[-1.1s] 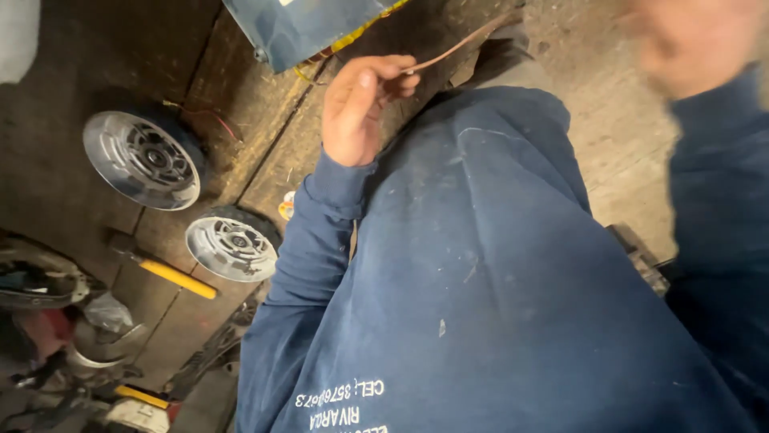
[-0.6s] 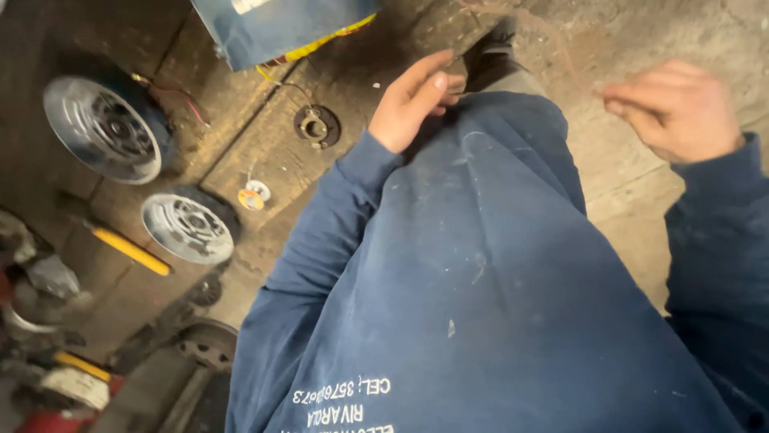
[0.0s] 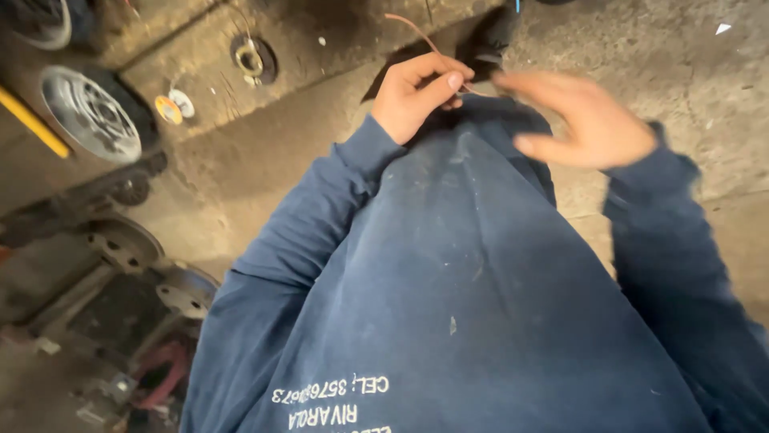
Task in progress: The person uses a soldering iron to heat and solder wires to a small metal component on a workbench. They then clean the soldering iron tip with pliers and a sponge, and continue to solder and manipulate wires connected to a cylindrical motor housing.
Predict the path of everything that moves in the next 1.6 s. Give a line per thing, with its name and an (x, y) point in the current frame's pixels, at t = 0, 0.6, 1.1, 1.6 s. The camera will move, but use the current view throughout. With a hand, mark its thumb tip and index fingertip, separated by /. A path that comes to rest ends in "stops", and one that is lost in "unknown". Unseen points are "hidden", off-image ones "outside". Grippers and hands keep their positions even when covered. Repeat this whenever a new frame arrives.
copper wire piece: (433, 46) (416, 48) hidden hidden
left hand: (454, 74)/(466, 74) (411, 29)/(417, 29) unknown

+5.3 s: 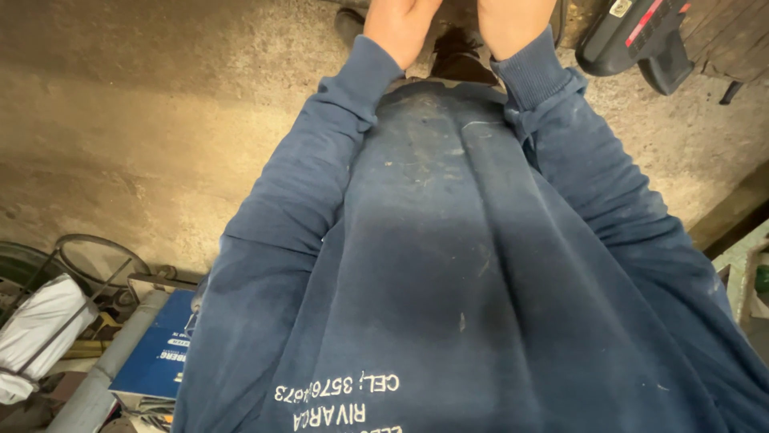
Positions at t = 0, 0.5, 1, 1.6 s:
thin black wire: hidden (488, 53) (513, 59) (587, 58)

